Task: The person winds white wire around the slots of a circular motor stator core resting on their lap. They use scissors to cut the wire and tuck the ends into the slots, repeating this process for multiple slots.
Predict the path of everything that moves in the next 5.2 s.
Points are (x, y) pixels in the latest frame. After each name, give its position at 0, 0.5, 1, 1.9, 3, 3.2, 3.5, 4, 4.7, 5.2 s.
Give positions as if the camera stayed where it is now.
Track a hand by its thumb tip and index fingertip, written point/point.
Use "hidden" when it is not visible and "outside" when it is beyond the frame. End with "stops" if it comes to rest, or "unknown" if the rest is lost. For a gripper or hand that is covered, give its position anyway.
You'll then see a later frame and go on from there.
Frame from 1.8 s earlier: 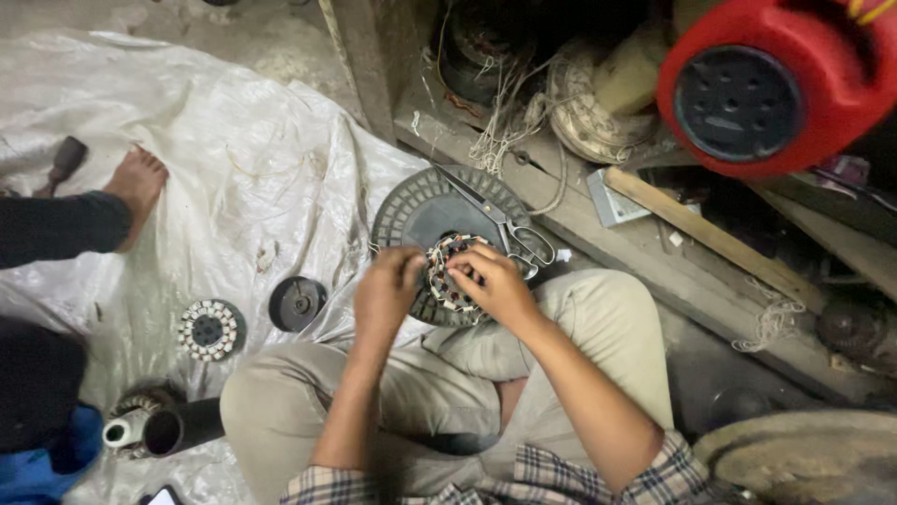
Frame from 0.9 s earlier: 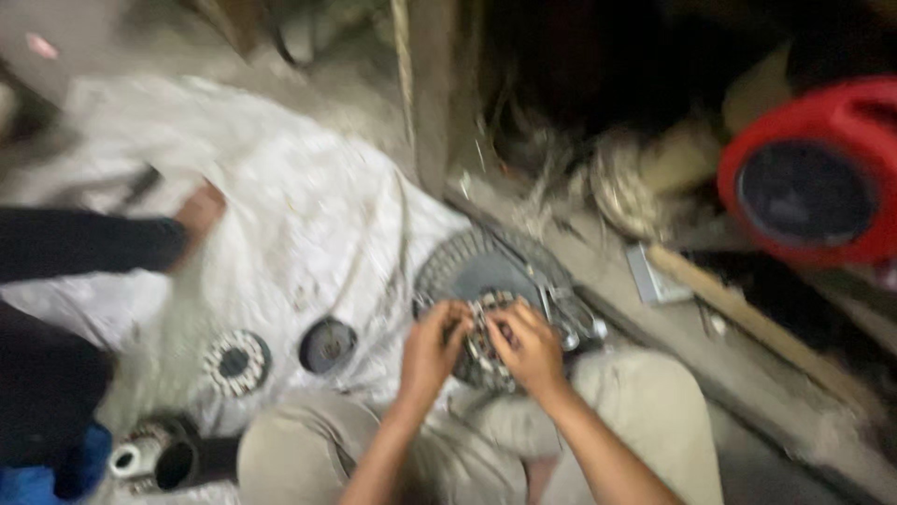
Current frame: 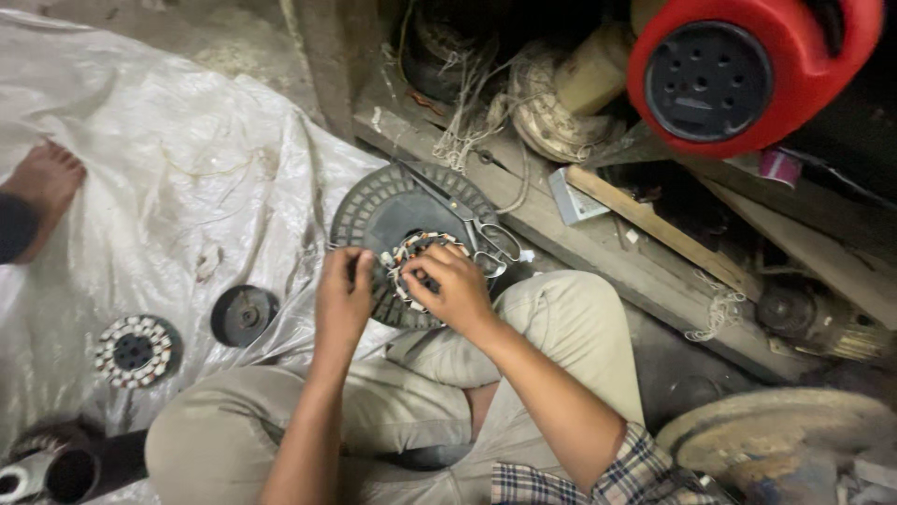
round grey slotted plastic cover: (413, 241) (413, 241) (413, 241) (413, 241) (413, 241) (413, 241) (413, 241) (441, 245) stops
copper-wound motor stator: (429, 272) (407, 265) (407, 265) (407, 265) (407, 265) (407, 265) (407, 265) (444, 268) (450, 284) (457, 279)
left hand: (366, 258)/(361, 259) (254, 328)/(255, 299) (368, 313)/(363, 286) (365, 311)/(356, 282) (348, 326)/(323, 299) (318, 343)/(289, 318) (275, 361)/(240, 336) (365, 227)/(362, 228) (380, 232)/(348, 228) (362, 256)/(311, 234)
right hand: (406, 277)/(408, 272) (506, 276)/(501, 266) (628, 298)/(668, 262) (579, 280)/(606, 245) (634, 299)/(670, 263) (693, 336)/(663, 304) (656, 372)/(682, 358) (539, 265)/(518, 260) (527, 270)/(511, 266) (505, 371)/(510, 374)

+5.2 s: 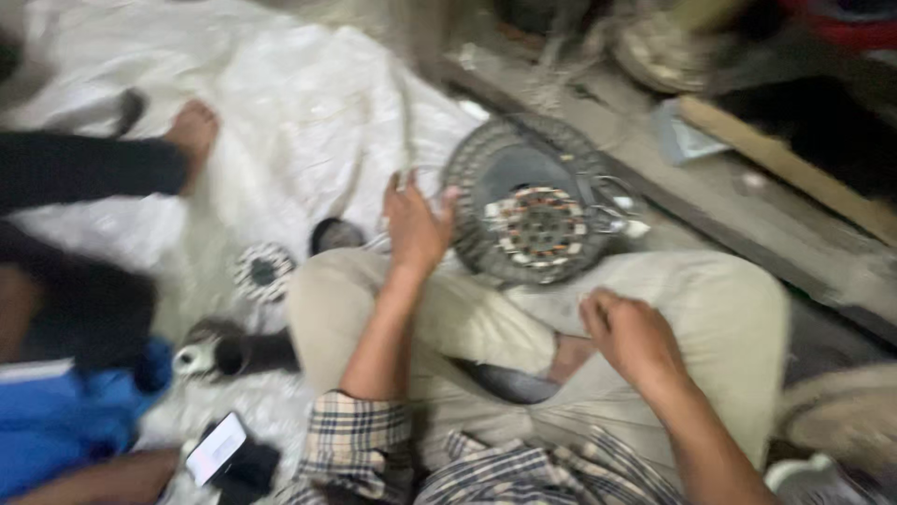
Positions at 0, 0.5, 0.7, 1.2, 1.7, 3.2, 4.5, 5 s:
copper-wound motor stator: (540, 226) (540, 226) (540, 226) (540, 226) (540, 226) (540, 226) (544, 244) (539, 244)
white binding string: (467, 215) (467, 215) (467, 215) (467, 215) (467, 215) (467, 215) (486, 236) (519, 242)
white insulation paper sheet: hidden outside outside outside (320, 458) (571, 371) (532, 359) (532, 359)
left hand: (453, 190)/(408, 171) (248, 444)/(240, 441) outside outside outside/(331, 471) (598, 382)/(586, 332) (472, 210)/(465, 199) (499, 237)/(499, 215)
right hand: (589, 311)/(595, 317) (546, 366)/(562, 359) (545, 373)/(563, 368) (543, 368)/(560, 368) (564, 362)/(571, 363) (662, 347)/(681, 304) (517, 240)/(516, 230) (524, 228)/(527, 223)

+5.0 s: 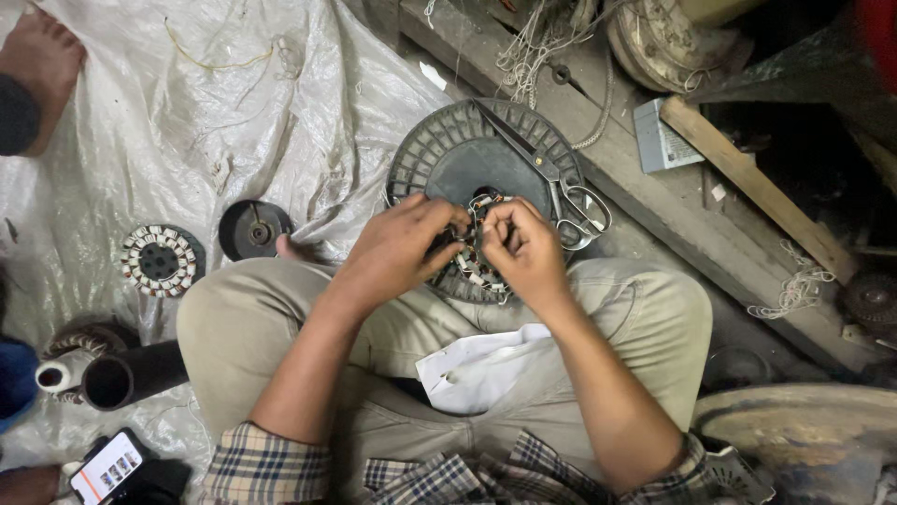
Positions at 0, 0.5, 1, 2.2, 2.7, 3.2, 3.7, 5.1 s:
white binding string: (469, 229) (453, 225) (457, 233) (442, 239) (470, 182) (365, 202) (410, 199) (420, 189)
left hand: (456, 252)/(457, 228) (455, 232)/(455, 210) (460, 240)/(452, 229) (371, 199)/(417, 262) (255, 154)/(282, 166) (195, 155)/(213, 127) (331, 161)/(329, 154) (376, 185)/(367, 185)
right hand: (482, 235)/(486, 231) (471, 249)/(471, 236) (471, 246)/(476, 227) (482, 271)/(480, 272) (671, 247)/(642, 267) (686, 214)/(678, 190) (477, 250)/(477, 243) (469, 242)/(466, 232)

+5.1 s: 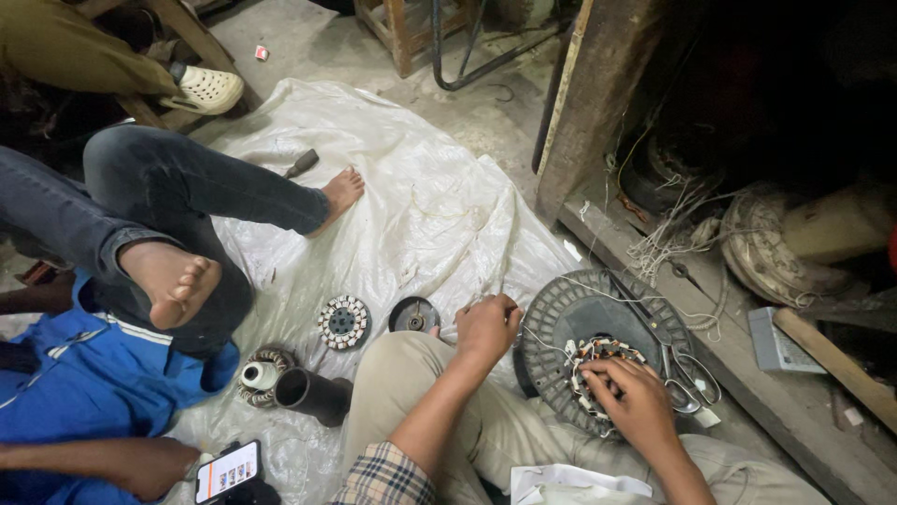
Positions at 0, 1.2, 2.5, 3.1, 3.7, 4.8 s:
white binding string: (540, 338) (562, 341) (575, 345) (585, 356) stops
left hand: (521, 312)/(512, 311) (549, 338)/(553, 328) (565, 346)/(570, 331) (574, 362)/(579, 356) (574, 363)/(574, 347) (577, 359)/(577, 342)
right hand: (588, 379)/(587, 370) (587, 381)/(589, 374) (582, 370)/(588, 367) (588, 366)/(593, 356) (588, 363)/(594, 350) (594, 369)/(608, 334)

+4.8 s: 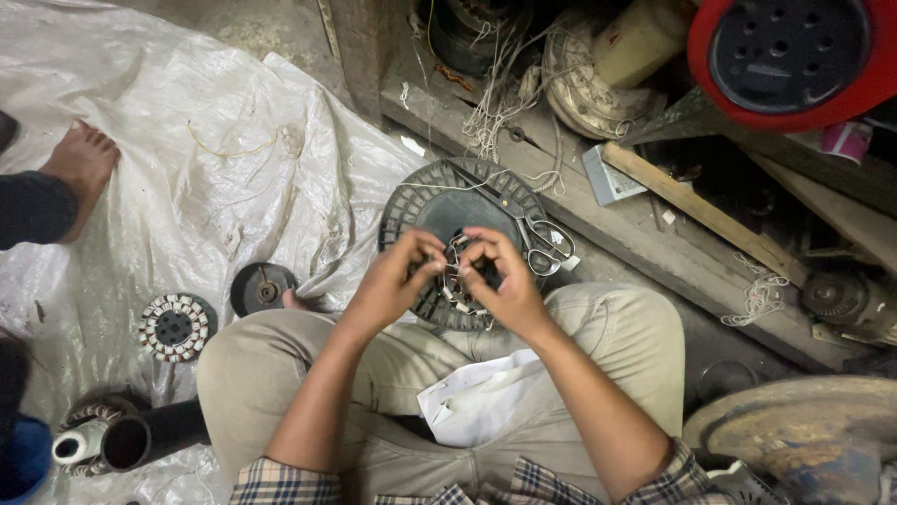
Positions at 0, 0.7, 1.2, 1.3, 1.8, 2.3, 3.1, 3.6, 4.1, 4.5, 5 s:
white binding string: (453, 262) (442, 246) (427, 242) (432, 269) (436, 295) (548, 322) (429, 267) (441, 262) (447, 257) stops
left hand: (445, 267)/(440, 249) (388, 233)/(388, 202) (329, 216)/(318, 200) (331, 219)/(321, 198) (332, 248)/(357, 267) (228, 214)/(212, 197) (406, 257)/(399, 240) (435, 269)/(432, 254) (435, 263)/(432, 253) (442, 276)/(436, 256) (440, 259)/(428, 247)
right hand: (462, 272)/(466, 229) (473, 286)/(470, 291) (535, 288)/(503, 280) (515, 286)/(490, 289) (533, 327)/(513, 339) (638, 365)/(631, 377) (451, 274)/(456, 272) (453, 268)/(454, 262) (457, 269)/(459, 253) (453, 272)/(460, 257) (451, 276)/(455, 253)

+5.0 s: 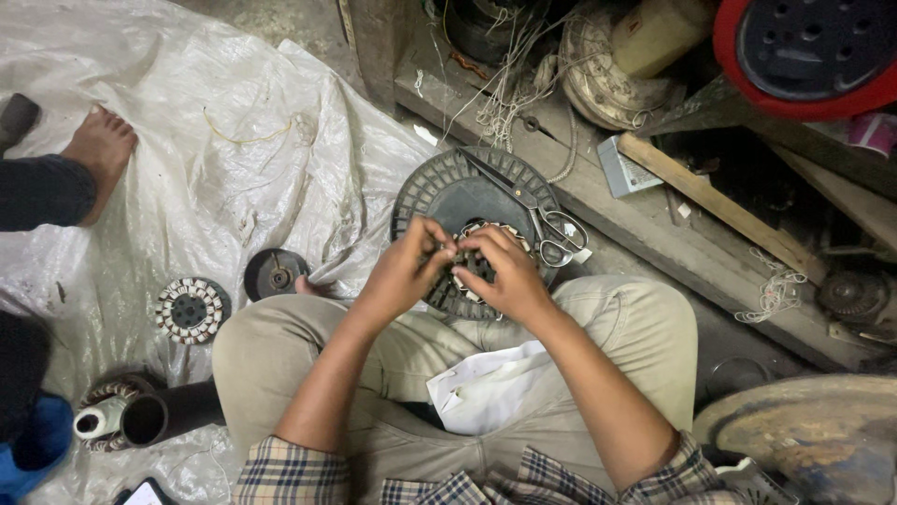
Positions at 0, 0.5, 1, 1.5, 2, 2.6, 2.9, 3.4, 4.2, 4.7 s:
white binding string: (457, 251) (462, 254) (428, 247) (469, 226) (384, 246) (454, 257) (455, 256) (469, 256) (458, 248) (460, 254)
left hand: (450, 252)/(438, 239) (462, 272)/(454, 248) (394, 228)/(394, 206) (268, 190)/(268, 178) (273, 190)/(271, 181) (445, 265)/(443, 254) (448, 262)/(447, 256) (459, 273)/(458, 257) (449, 235)/(439, 237) (455, 263)/(448, 254)
right hand: (460, 269)/(465, 246) (471, 257)/(471, 248) (464, 273)/(467, 263) (731, 284)/(677, 290) (590, 202)/(588, 195) (462, 266)/(466, 262) (460, 269)/(466, 263) (477, 258)/(480, 243) (474, 258)/(476, 249) (467, 264)/(471, 250)

